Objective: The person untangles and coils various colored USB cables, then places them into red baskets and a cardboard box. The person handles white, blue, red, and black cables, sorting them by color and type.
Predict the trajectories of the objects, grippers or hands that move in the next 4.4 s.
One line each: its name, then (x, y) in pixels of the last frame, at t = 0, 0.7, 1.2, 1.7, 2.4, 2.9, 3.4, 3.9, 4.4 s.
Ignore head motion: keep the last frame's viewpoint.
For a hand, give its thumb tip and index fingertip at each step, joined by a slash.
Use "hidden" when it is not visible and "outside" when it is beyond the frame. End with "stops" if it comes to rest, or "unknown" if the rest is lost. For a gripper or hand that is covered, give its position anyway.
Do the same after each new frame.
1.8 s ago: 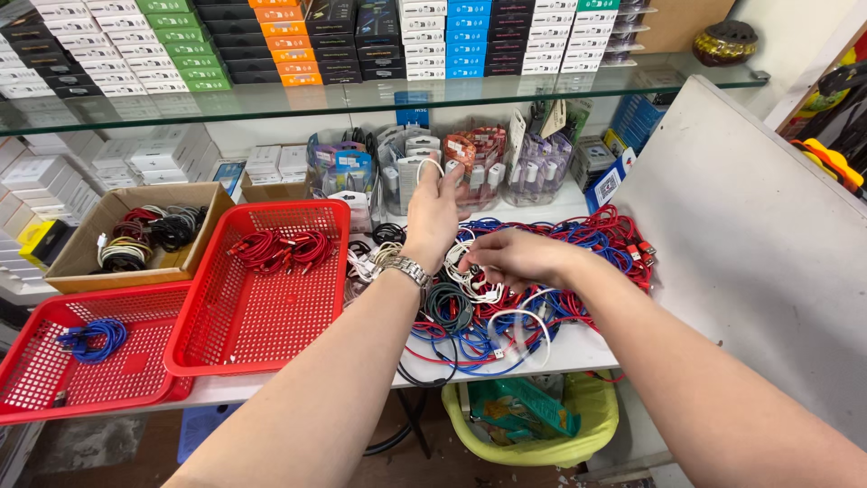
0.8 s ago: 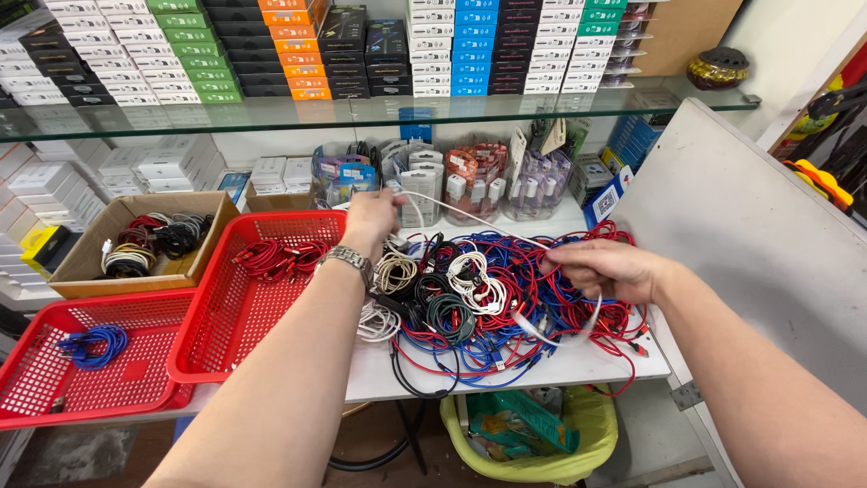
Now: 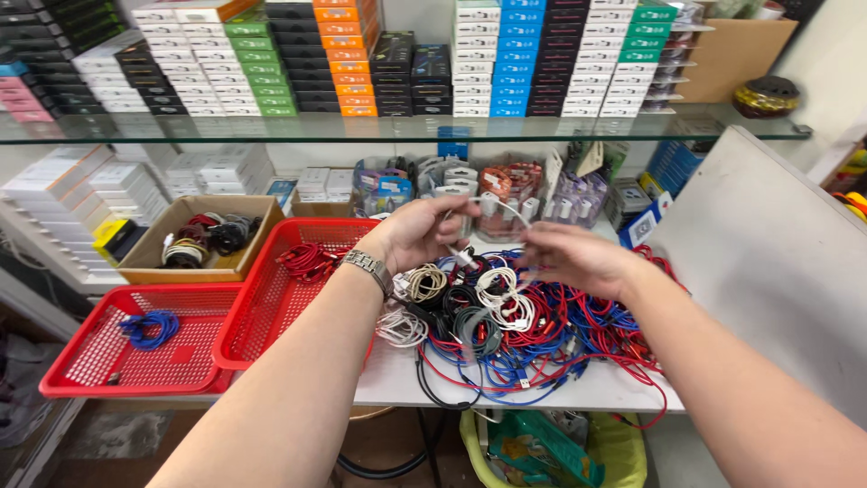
white USB cable: (485, 217) (432, 240) (491, 229) (455, 251) (486, 217) (511, 223) (505, 222) (474, 199) (478, 234)
left hand: (465, 196)/(485, 213) (424, 181)/(440, 185) (478, 216)/(492, 232) (441, 179)/(455, 182) (455, 189)/(469, 199) (460, 199)/(467, 208) (492, 217)/(506, 241) (447, 174)/(462, 176) (473, 220)/(473, 237)
right hand: (532, 234)/(521, 239) (449, 270)/(438, 289) (526, 201)/(520, 205) (458, 279)/(443, 303) (539, 215)/(529, 219) (467, 273)/(445, 281) (547, 195)/(531, 188) (527, 220)/(519, 219) (492, 208)/(482, 214)

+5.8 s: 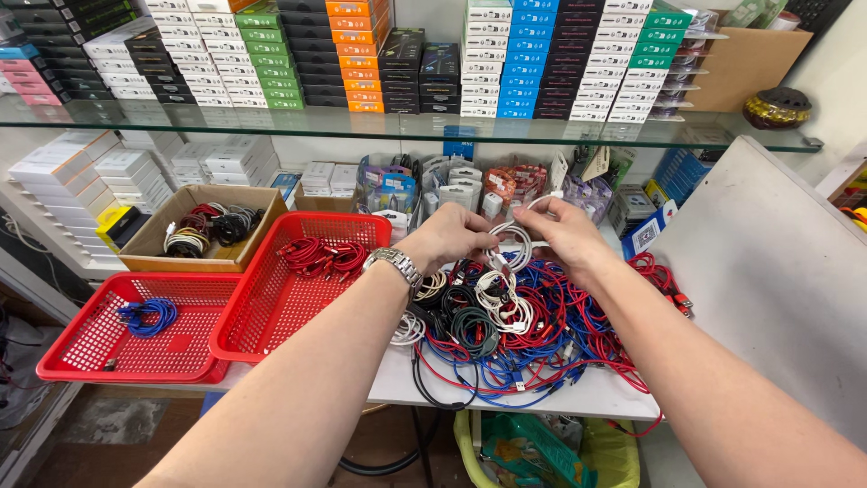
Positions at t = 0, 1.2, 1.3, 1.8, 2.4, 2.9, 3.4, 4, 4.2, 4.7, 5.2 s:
white USB cable: (511, 244) (503, 225) (505, 217) (496, 223) (499, 217) (490, 205) (493, 207) (499, 210) stops
left hand: (499, 239)/(503, 240) (491, 222)/(494, 211) (494, 218)/(495, 208) (479, 221)/(485, 217) (488, 218)/(488, 215) (489, 216)/(482, 213) (479, 206)/(491, 206) (485, 202)/(494, 211) (488, 204)/(500, 225) (487, 204)/(485, 228) (498, 212)/(500, 214)
right hand: (518, 212)/(522, 216) (519, 230)/(531, 235) (513, 228)/(523, 238) (507, 228)/(511, 235) (531, 217)/(524, 219) (503, 225)/(513, 214) (519, 215)/(514, 220) (523, 227)/(520, 230) (521, 229)/(517, 233) (510, 216)/(509, 206) (518, 206)/(538, 209)

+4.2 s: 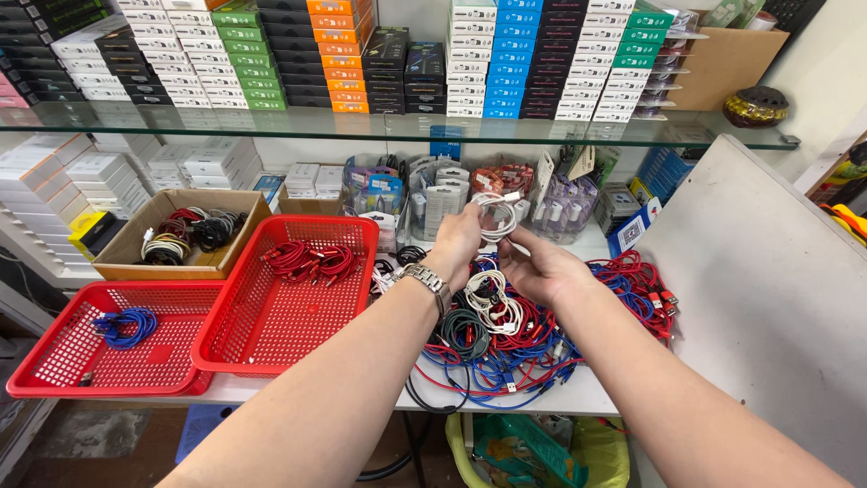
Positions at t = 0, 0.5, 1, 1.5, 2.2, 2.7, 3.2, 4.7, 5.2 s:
white USB cable: (494, 217) (491, 210) (494, 213) (481, 219) (427, 237) (280, 253) (172, 253) (215, 240) (207, 259)
left hand: (476, 206)/(489, 226) (475, 206)/(474, 229) (487, 214)/(489, 216) (470, 208)/(469, 209) (404, 230)/(405, 227) (258, 254)/(260, 254) (151, 257)/(155, 260) (207, 238)/(218, 236) (190, 242)/(192, 243)
right hand: (510, 230)/(506, 234) (499, 218)/(497, 207) (507, 207)/(526, 210) (493, 228)/(500, 210) (448, 232)/(438, 229) (308, 245)/(304, 240) (202, 245)/(200, 241) (231, 236)/(238, 222) (236, 247)/(236, 238)

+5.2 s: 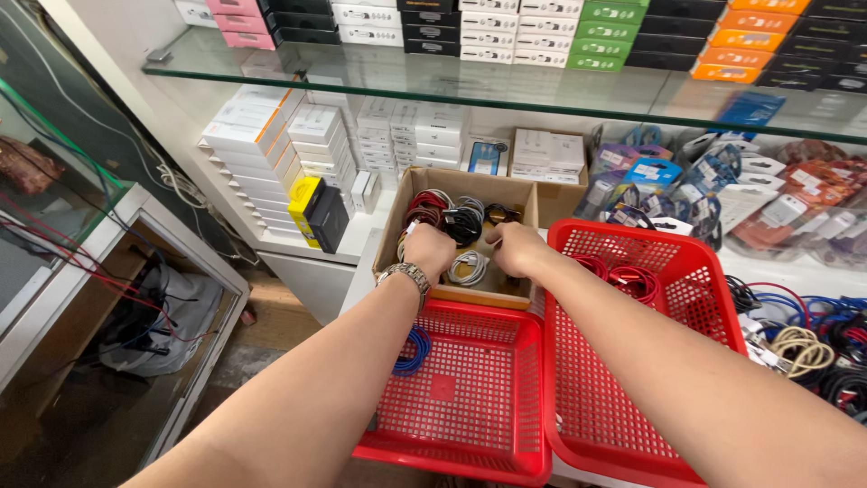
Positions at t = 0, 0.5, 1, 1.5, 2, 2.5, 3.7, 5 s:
white USB cable: (467, 268) (459, 266) (468, 235) (464, 230) (462, 229) (499, 238) hidden (511, 258)
left hand: (449, 245)/(448, 245) (435, 229)/(443, 239) (455, 237)/(457, 233) (445, 226)/(446, 231) (445, 222)/(450, 222) (493, 239)/(494, 248) (492, 214)/(504, 221) outside
right hand: (499, 255)/(490, 240) (476, 263)/(478, 252) (467, 248)/(478, 247) (465, 249)/(491, 225) (465, 250)/(485, 224) (498, 255)/(493, 257) (504, 226)/(508, 225) outside

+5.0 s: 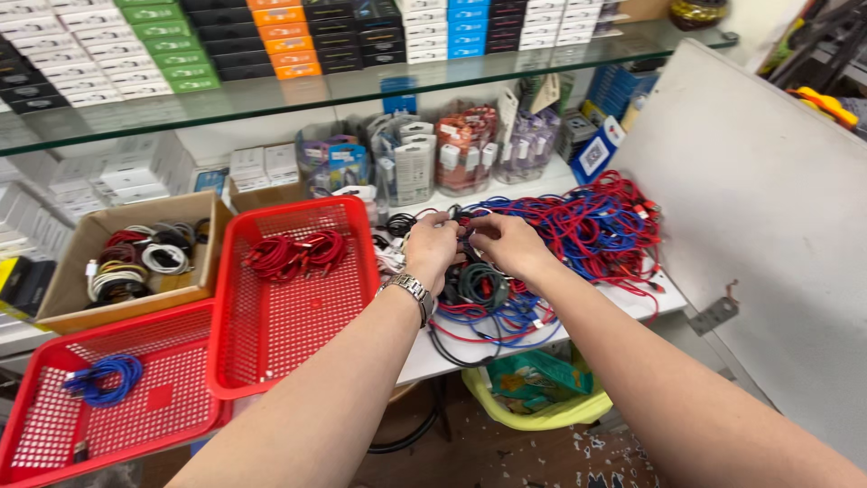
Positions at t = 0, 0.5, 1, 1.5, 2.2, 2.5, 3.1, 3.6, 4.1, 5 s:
off-white USB cable: hidden (499, 242) (498, 235) (491, 212) (474, 213) (483, 214) (479, 202) (501, 207) (517, 180) (520, 212)
left hand: (457, 224)/(454, 214) (480, 227)/(479, 225) (473, 229)/(474, 227) (481, 202)/(478, 205) (469, 207)/(467, 204) (498, 213)/(493, 214) (462, 195)/(463, 205) (449, 237)/(438, 252) (372, 229)/(377, 244) (462, 192)/(455, 217)
right hand: (474, 241)/(472, 228) (533, 244)/(528, 237) (514, 229)/(516, 218) (508, 194)/(507, 182) (492, 202)/(483, 198) (491, 185)/(481, 189) (497, 194)/(490, 194) (552, 153)/(543, 154) (604, 120)/(596, 119) (519, 194)/(505, 206)

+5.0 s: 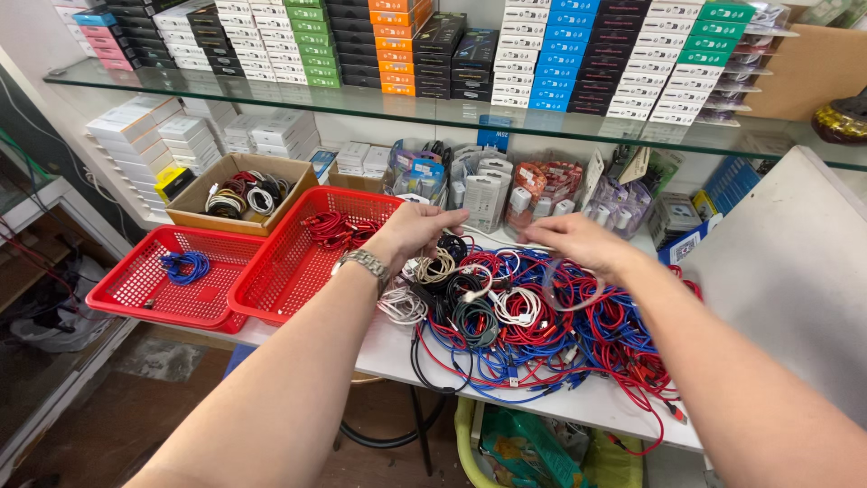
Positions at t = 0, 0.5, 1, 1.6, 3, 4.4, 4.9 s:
off-white USB cable: (522, 252) (517, 220) (489, 219) (432, 229) (466, 224) (493, 193) (457, 233)
left hand: (466, 212)/(458, 234) (464, 234)/(464, 261) (460, 222)/(477, 237) (414, 183)/(432, 184) (446, 186)/(459, 194) (477, 199)/(483, 208) (436, 185)/(451, 206)
right hand: (522, 233)/(512, 242) (561, 215)/(560, 216) (516, 205)/(514, 205) (447, 281)/(442, 292) (494, 209)/(482, 218) (568, 173)/(562, 178) (483, 258)/(488, 260)

